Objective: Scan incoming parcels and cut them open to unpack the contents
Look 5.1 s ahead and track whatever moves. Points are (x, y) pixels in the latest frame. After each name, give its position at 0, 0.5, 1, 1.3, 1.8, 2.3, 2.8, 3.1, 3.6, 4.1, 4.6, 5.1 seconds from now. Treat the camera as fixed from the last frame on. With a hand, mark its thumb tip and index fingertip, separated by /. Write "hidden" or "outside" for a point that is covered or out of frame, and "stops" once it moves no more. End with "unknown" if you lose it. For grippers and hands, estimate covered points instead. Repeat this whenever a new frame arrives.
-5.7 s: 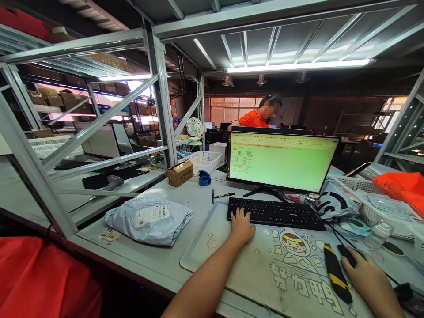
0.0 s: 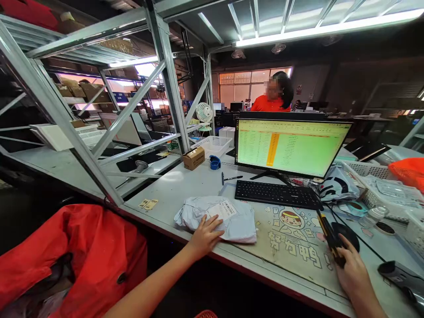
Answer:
gray plastic mailer parcel: (217, 219) (236, 234) (256, 248) (248, 249) (249, 246) (249, 248) (256, 253) (255, 254) (258, 258) (252, 245) (253, 264) (257, 270)
black and yellow utility knife: hidden (313, 238) (287, 213) (290, 217) (289, 219) (283, 223) (278, 260) (281, 265) (282, 265) (350, 249) (345, 266) (345, 266)
left hand: (219, 239)/(224, 234) (242, 205)/(239, 208) (262, 225)/(259, 227) (249, 230)/(246, 233) (247, 232)/(238, 231) (238, 227)/(237, 229) (238, 232)/(239, 237) (246, 238)/(246, 242) (250, 241)/(247, 248) (255, 230)/(249, 233) (264, 242)/(257, 245) (276, 254)/(263, 254)

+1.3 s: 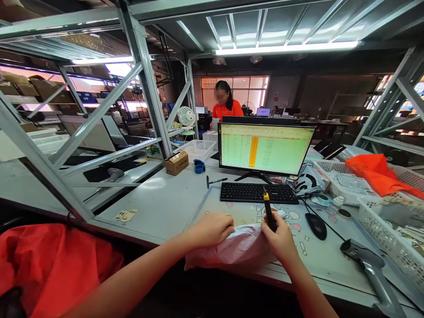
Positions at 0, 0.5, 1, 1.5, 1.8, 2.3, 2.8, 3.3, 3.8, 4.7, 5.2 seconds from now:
gray plastic mailer parcel: (233, 247) (234, 244) (234, 246) (240, 250) (240, 251) (242, 254) (237, 243) (238, 261) (242, 266) stops
black and yellow utility knife: (269, 212) (268, 214) (263, 219) (260, 254) (262, 257) (263, 257) (320, 235) (316, 250) stops
left hand: (233, 229)/(230, 233) (231, 231)/(223, 231) (223, 227)/(222, 230) (223, 232)/(224, 237) (231, 237)/(231, 241) (235, 240)/(232, 247) (239, 228)/(234, 232) (247, 239)/(241, 242) (258, 247)/(246, 250) (259, 244)/(246, 248) (255, 245)/(241, 251)
right hand: (263, 221)/(264, 222) (261, 222)/(264, 221) (262, 226)/(261, 218) (262, 264)/(258, 240) (265, 266)/(259, 242) (264, 267)/(259, 244) (318, 242)/(322, 239) (258, 241)/(254, 232) (260, 244)/(261, 252) (254, 241)/(259, 251) (262, 249)/(275, 266)

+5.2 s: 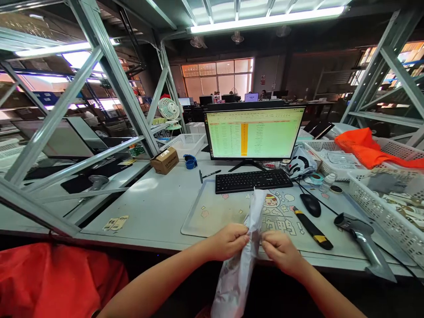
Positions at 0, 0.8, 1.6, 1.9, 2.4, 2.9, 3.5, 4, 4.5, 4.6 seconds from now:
gray plastic mailer parcel: (242, 258) (248, 264) (218, 229) (213, 225) (221, 229) (219, 233) (221, 236) (225, 248) (227, 245) (226, 245)
black and yellow utility knife: (312, 228) (312, 228) (303, 220) (291, 219) (248, 219) (243, 219) (289, 215) (301, 226) stops
left hand: (253, 237)/(239, 244) (258, 246)/(251, 250) (214, 194)/(209, 202) (220, 193)/(216, 198) (232, 198)/(228, 208) (226, 221)/(223, 228) (235, 205)/(229, 214) (241, 211)/(234, 220) (245, 221)/(238, 217) (242, 219)/(241, 214)
right hand: (261, 239)/(275, 253) (263, 243)/(272, 249) (303, 224)/(308, 219) (290, 224)/(289, 211) (254, 226)/(247, 214) (247, 227)/(240, 214) (288, 216)/(289, 210) (249, 222)/(249, 226) (257, 230)/(253, 233) (259, 232)/(254, 235)

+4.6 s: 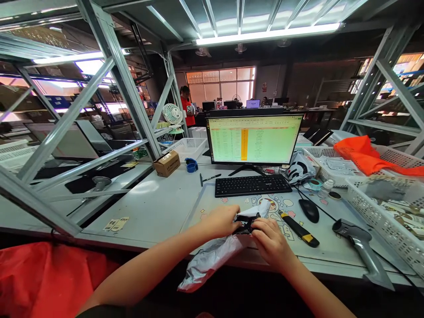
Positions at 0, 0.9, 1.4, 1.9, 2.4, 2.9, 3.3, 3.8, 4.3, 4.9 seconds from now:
gray plastic mailer parcel: (224, 246) (222, 250) (221, 257) (221, 246) (217, 248) (237, 253) (232, 235) (226, 239) (218, 250) (208, 241)
left hand: (240, 222)/(239, 217) (242, 228)/(242, 231) (246, 241)/(237, 230) (229, 213)/(227, 217) (236, 219)/(233, 219) (215, 245)/(209, 244) (206, 209)/(206, 210) (198, 218)/(196, 224) (209, 260)/(206, 258) (196, 230)/(197, 233)
right hand: (256, 234)/(251, 237) (251, 231)/(244, 223) (255, 241)/(255, 250) (254, 250)/(261, 257) (236, 248)/(241, 250) (270, 236)/(269, 246) (262, 243)/(262, 248) (245, 261)/(250, 269) (225, 248)/(220, 248) (216, 220)/(215, 226)

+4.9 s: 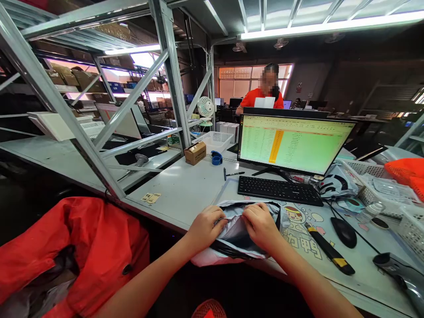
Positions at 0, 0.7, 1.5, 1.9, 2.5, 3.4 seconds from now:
gray plastic mailer parcel: (237, 233) (251, 230) (261, 238) (257, 237) (254, 247) (249, 244)
black and yellow utility knife: (329, 250) (322, 238) (278, 234) (333, 236) (346, 256) (346, 256)
left hand: (227, 220)/(226, 223) (235, 213)/(233, 217) (248, 229)/(244, 235) (247, 224)/(243, 225) (258, 225)/(249, 233) (236, 233)/(235, 216)
right hand: (246, 215)/(244, 221) (323, 241)/(328, 243) (289, 239)/(282, 222) (337, 236)/(339, 233) (254, 239)/(256, 242) (248, 242)/(239, 236)

